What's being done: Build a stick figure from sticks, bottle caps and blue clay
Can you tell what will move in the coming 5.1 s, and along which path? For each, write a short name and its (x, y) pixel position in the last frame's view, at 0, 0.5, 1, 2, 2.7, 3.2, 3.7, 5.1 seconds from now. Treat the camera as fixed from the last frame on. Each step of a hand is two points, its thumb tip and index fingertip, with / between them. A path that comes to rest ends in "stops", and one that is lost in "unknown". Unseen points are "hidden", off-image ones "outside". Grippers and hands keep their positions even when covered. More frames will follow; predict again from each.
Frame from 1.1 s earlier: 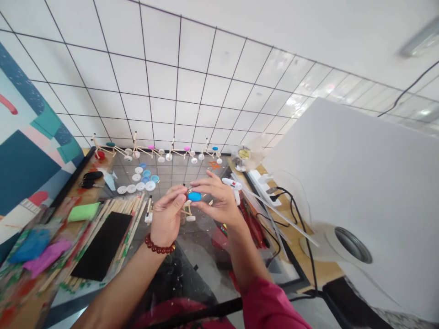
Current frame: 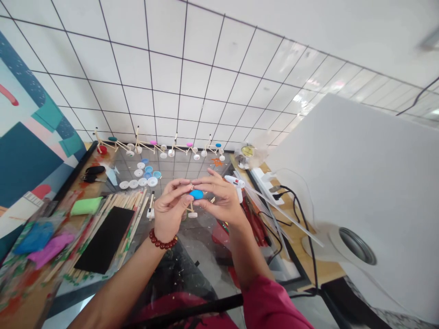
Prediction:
blue clay oval: (197, 194) (197, 194) (197, 193) (199, 187) (194, 194) (201, 184) (198, 181) (181, 245)
left hand: (194, 195)/(191, 190) (194, 196)/(190, 192) (187, 194)/(188, 188) (189, 189)/(192, 185) (203, 193)/(198, 193) (190, 184)/(187, 182) (181, 192)/(182, 189) (180, 246)/(175, 240)
right hand: (190, 203)/(189, 191) (190, 202)/(189, 191) (191, 202)/(190, 190) (194, 192)/(194, 184) (195, 198)/(188, 191) (196, 191)/(196, 182) (196, 186)/(195, 179) (178, 257)/(177, 233)

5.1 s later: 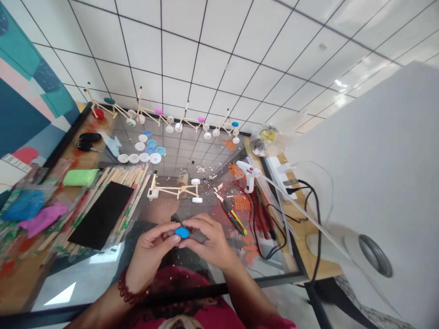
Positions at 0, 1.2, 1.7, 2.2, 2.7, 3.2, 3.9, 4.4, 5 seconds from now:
blue clay oval: (182, 233) (182, 233) (179, 238) (180, 239) (178, 241) (178, 241) (181, 230) (181, 225) (181, 230)
left hand: (181, 235)/(176, 226) (182, 239)/(179, 225) (184, 242)/(183, 233) (187, 242)/(187, 233) (188, 243)/(188, 238) (186, 243)/(187, 236) (183, 236)/(181, 223) (174, 222)/(175, 220) (178, 227)/(175, 225)
right hand: (178, 243)/(179, 222) (183, 240)/(181, 227) (185, 238)/(178, 232) (188, 238)/(176, 232) (187, 241)/(175, 236) (186, 243)/(173, 231) (182, 236)/(177, 224) (180, 231)/(179, 220) (178, 240)/(177, 226)

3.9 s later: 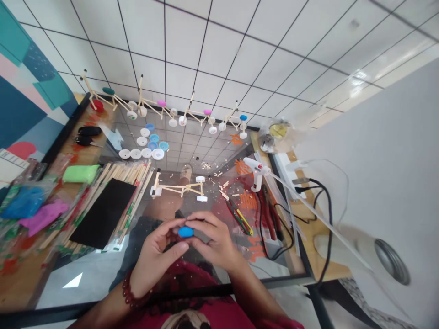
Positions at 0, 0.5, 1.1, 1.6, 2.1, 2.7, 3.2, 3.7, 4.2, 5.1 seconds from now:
blue clay oval: (186, 232) (186, 226) (186, 231) (186, 232) (187, 238) (187, 239) (191, 229) (206, 187) (190, 184) (190, 186)
left hand: (188, 239)/(186, 223) (178, 223)/(179, 220) (183, 227)/(178, 225) (178, 233)/(175, 226) (183, 242)/(178, 231) (187, 247)/(175, 233) (183, 231)/(178, 218) (183, 206)/(177, 199) (190, 187)/(186, 192) (184, 186)/(185, 194)
right hand: (186, 237)/(181, 226) (185, 233)/(183, 221) (182, 242)/(181, 227) (183, 241)/(182, 228) (183, 245)/(181, 233) (184, 249)/(182, 233) (187, 238)/(187, 226) (204, 191)/(205, 185) (189, 188)/(188, 183) (189, 191)/(188, 185)

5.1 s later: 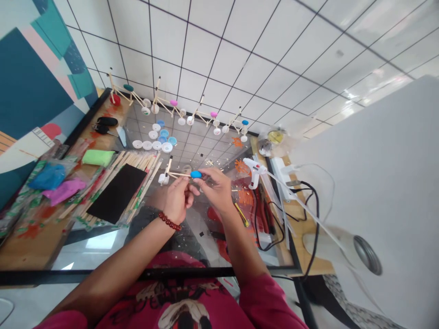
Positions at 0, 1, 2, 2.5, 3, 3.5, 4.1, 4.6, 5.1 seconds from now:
left hand: (192, 174)/(191, 182) (201, 170)/(193, 181) (202, 172)/(195, 177) (199, 171)/(194, 178) (190, 180)/(190, 181) (192, 180)/(190, 183) (188, 169)/(190, 180) (191, 162)/(192, 180) (193, 167)/(192, 177)

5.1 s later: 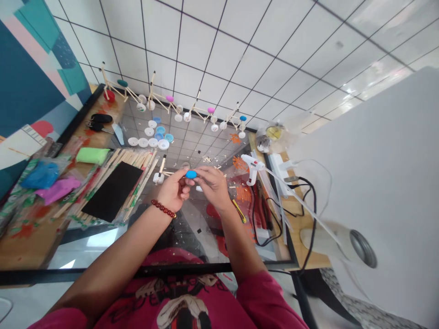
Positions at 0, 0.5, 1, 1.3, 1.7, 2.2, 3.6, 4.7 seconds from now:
blue clay oval: (191, 175) (191, 174) (191, 173) (191, 175) (191, 174) (192, 174) (188, 171) (191, 153)
stick tricycle with white cap wheels: (179, 177) (179, 177) (179, 177) (179, 177) (179, 177) (179, 177) (181, 176) (182, 160)
left hand: (190, 163)/(189, 174) (190, 171)/(187, 176) (188, 178)/(186, 178) (189, 178)/(186, 179) (190, 178)/(187, 178) (189, 178)/(186, 178) (154, 178)/(148, 159) (175, 158)/(171, 157)
right hand: (194, 176)/(188, 172) (191, 178)/(188, 173) (184, 179)/(185, 168) (185, 176)/(183, 172) (184, 176)/(183, 173) (184, 178)/(185, 167) (202, 184)/(203, 175) (216, 199)/(212, 195)

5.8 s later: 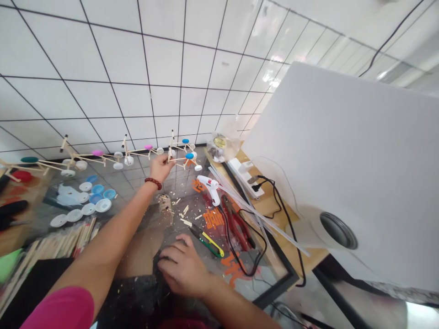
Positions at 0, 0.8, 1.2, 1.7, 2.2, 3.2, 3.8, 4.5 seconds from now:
blue clay oval: (189, 155) (190, 156) (156, 162) (145, 161) (144, 160) (153, 163) (158, 166) (159, 167)
stick tricycle with white cap wheels: (183, 161) (184, 161) (148, 167) (138, 167) (138, 167) (148, 170) (153, 176) (154, 176)
left hand: (175, 162)/(173, 163) (176, 162)/(174, 161) (138, 169)/(136, 167) (126, 169)/(125, 166) (131, 168)/(127, 166) (143, 185)/(134, 178) (143, 206)/(139, 184) (146, 196)/(137, 179)
right hand: (163, 273)/(163, 282) (162, 266)/(161, 266) (162, 266)/(160, 267) (163, 263)/(159, 266) stops

